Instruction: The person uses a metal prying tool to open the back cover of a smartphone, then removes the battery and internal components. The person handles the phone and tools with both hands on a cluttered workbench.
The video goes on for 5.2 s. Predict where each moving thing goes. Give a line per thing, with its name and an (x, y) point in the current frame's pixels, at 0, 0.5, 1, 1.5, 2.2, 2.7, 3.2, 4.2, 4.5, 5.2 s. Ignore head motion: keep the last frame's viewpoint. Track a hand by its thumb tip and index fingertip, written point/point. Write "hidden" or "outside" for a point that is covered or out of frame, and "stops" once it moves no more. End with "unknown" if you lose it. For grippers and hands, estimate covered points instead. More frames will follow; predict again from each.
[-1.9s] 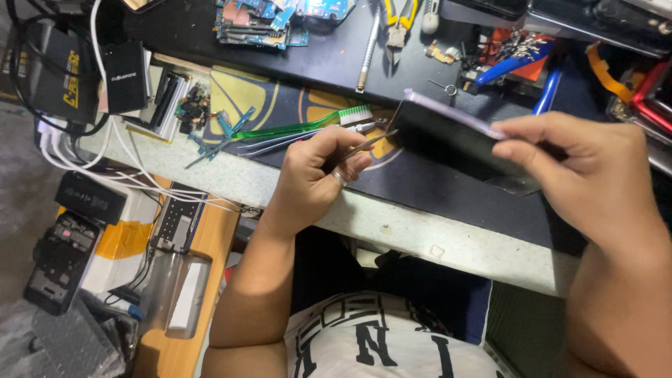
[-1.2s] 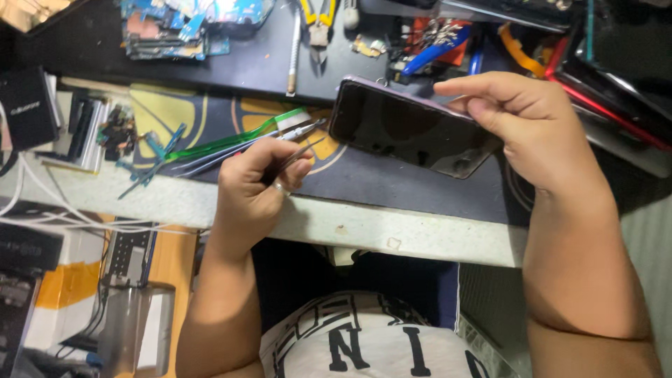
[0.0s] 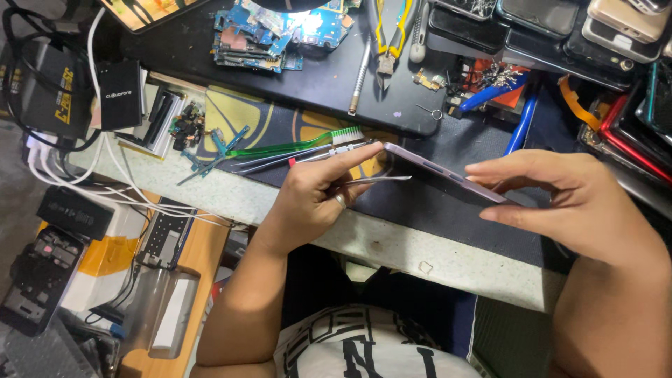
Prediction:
lavender-edged smartphone with exposed battery: (446, 176) (467, 160) (496, 151) (498, 153) (453, 197) (433, 200) (437, 199) (456, 183) (453, 183) (415, 202)
metal prying tool: (362, 181) (369, 196) (368, 200) (368, 199) (365, 188) (360, 169) (359, 171) (349, 179) (352, 180) (367, 201)
left hand: (367, 187)/(380, 142) (364, 191)/(386, 139) (369, 196)/(382, 160) (375, 192)/(382, 168) (375, 192)/(352, 186) (361, 177)/(351, 168) (359, 178)/(352, 176) (362, 177)/(358, 171) (360, 180)/(357, 173) (353, 198)/(364, 176)
right hand: (491, 219)/(473, 170) (506, 158)/(488, 126) (508, 150)/(475, 132) (508, 155)/(472, 132) (470, 182)/(455, 159) (459, 190)/(453, 163) (532, 151)/(529, 166) (496, 178)/(483, 160) (493, 174)/(482, 157) (434, 255)/(440, 222)

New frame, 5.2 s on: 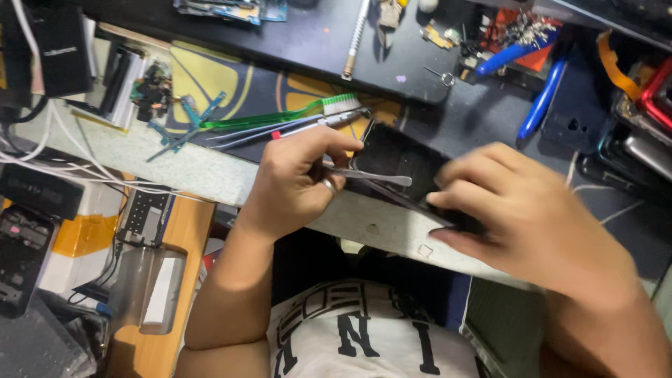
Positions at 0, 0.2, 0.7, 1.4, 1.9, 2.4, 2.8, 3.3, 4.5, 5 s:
lavender-edged smartphone with exposed battery: (415, 176) (433, 181) (419, 178) (422, 173) (407, 170) (477, 129) (515, 110) (550, 103) hidden hidden
metal prying tool: (359, 174) (374, 176) (364, 166) (369, 165) (371, 136) (364, 107) (379, 155) (381, 154) (331, 145) (331, 145)
white charging cable: (82, 152) (82, 152) (82, 152) (82, 152) (82, 152) (82, 152) (82, 152) (82, 152) (82, 152) (102, 161)
left hand: (343, 170)/(355, 145) (349, 160)/(362, 144) (344, 161)/(355, 143) (342, 164)/(355, 146) (358, 153)/(349, 136) (327, 135)/(337, 116) (356, 162)/(374, 149) (353, 164)/(376, 149) (207, 228)/(189, 225) (214, 190)/(211, 186)
right hand: (433, 234)/(441, 198) (443, 218)/(450, 157) (421, 236)/(452, 140) (423, 224)/(455, 142) (411, 220)/(458, 140) (508, 143)/(518, 80) (553, 120)/(550, 68) (590, 101)/(564, 75) unknown

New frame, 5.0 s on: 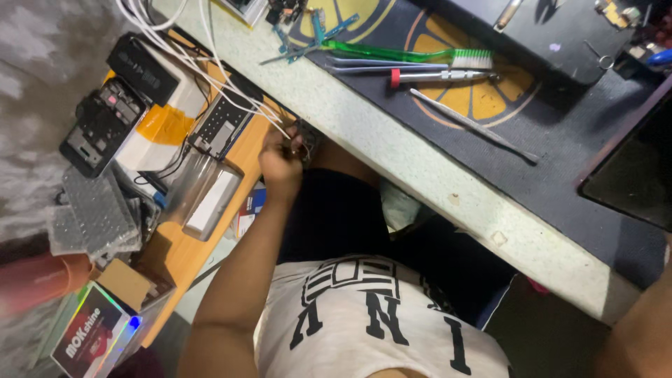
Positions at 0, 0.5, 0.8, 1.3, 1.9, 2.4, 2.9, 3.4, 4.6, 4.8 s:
lavender-edged smartphone with exposed battery: hidden (624, 141) (619, 143) (479, 240) (459, 155) (437, 169) (580, 88) outside outside outside
white charging cable: (226, 76) (119, 108) (51, 36) (444, 93) (347, 215) (270, 204) (393, 49) (427, 134) (450, 106) (475, 93)
left hand: (295, 141)/(294, 136) (208, 135)/(190, 122) (92, 44)/(75, 27) (430, 190)/(433, 162) (286, 244)/(292, 224) (133, 250)/(134, 224) (427, 217)/(442, 182) (569, 176)/(570, 164) (531, 153)/(524, 154) (538, 155)/(539, 147)

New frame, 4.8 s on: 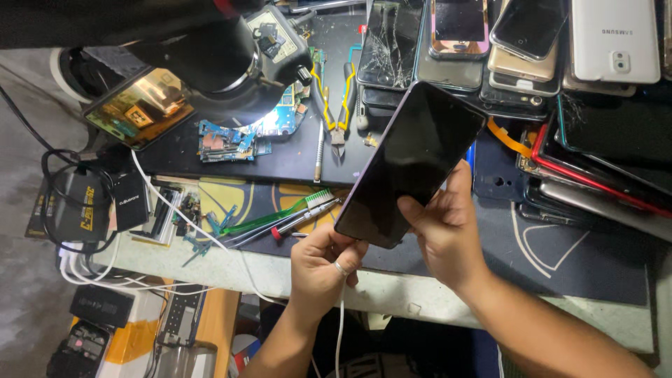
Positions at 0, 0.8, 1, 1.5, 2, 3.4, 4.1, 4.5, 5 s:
lavender-edged smartphone with exposed battery: (411, 165) (406, 170) (405, 171) (403, 171) (403, 173) (389, 179) (272, 294) (169, 353) (173, 318)
white charging cable: (247, 268) (245, 270) (246, 270) (245, 271) (244, 267) (222, 274) (165, 286) (173, 307) (183, 300)
left hand: (359, 248)/(360, 241) (361, 249)/(357, 248) (362, 249)/(358, 247) (361, 249)/(358, 247) (361, 248)/(357, 247) (349, 245)/(341, 235) (287, 336)/(237, 299) outside/(151, 361) (181, 360)/(157, 332)
right hand: (400, 202)/(428, 153) (401, 201)/(424, 157) (401, 201)/(424, 158) (401, 201)/(421, 161) (400, 199)/(421, 160) (376, 225)/(401, 163) (335, 311)/(316, 281) (344, 272)/(340, 265) (343, 263)/(341, 258)

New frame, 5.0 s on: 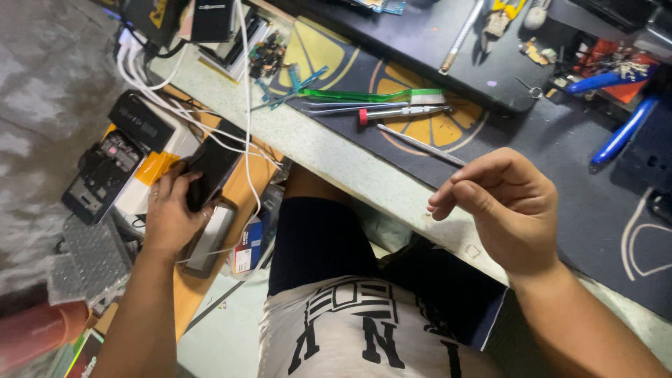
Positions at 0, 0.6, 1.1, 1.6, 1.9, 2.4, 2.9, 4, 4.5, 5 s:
lavender-edged smartphone with exposed battery: (213, 166) (217, 159) (211, 166) (227, 170) stops
white charging cable: (248, 152) (253, 132) (265, 128) stops
dark teal Vivo smartphone: outside outside outside outside outside outside outside (513, 198) (512, 191) (577, 141)
left hand: (214, 208)/(196, 173) (217, 191)/(200, 172) (235, 231)/(217, 193) (235, 202)/(207, 182) (482, 177)/(484, 180) (592, 146)/(556, 144) (609, 95)/(603, 82) (446, 155)/(468, 127) (482, 173)/(500, 145) (501, 202)/(517, 201)
right hand: (465, 189)/(462, 181) (464, 191)/(462, 184) (461, 192)/(459, 184) (653, 195)/(623, 185) outside outside outside (539, 164)/(524, 155) (566, 212)/(555, 174) (648, 122)/(663, 120)

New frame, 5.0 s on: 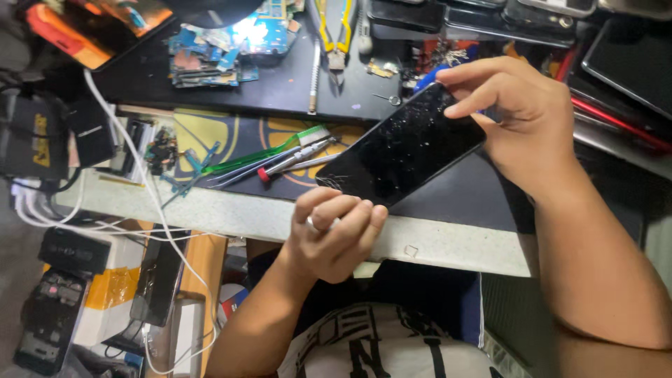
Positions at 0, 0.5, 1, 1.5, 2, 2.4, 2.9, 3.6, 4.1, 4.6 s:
dark teal Vivo smartphone: (401, 147) (378, 140) (436, 135) (390, 152) (406, 203) (417, 207) (421, 205) (412, 180) (403, 182) (387, 201)
left hand: (377, 213)/(382, 210) (379, 208)/(387, 204) (345, 175)/(331, 160) (343, 176)/(320, 153) (338, 206)/(362, 181) (377, 208)/(403, 191) (377, 210)/(401, 180) (337, 244)/(313, 236) (347, 268)/(356, 248) (299, 199)/(307, 175)
right hand: (449, 110)/(451, 108) (445, 125)/(435, 83) (468, 102)/(499, 48) (622, 38)/(556, 68) (580, 42)/(535, 91) (496, 91)/(438, 132) (464, 128)/(445, 130) (420, 197)/(420, 170) (410, 206)/(409, 175) (402, 239)/(387, 186)

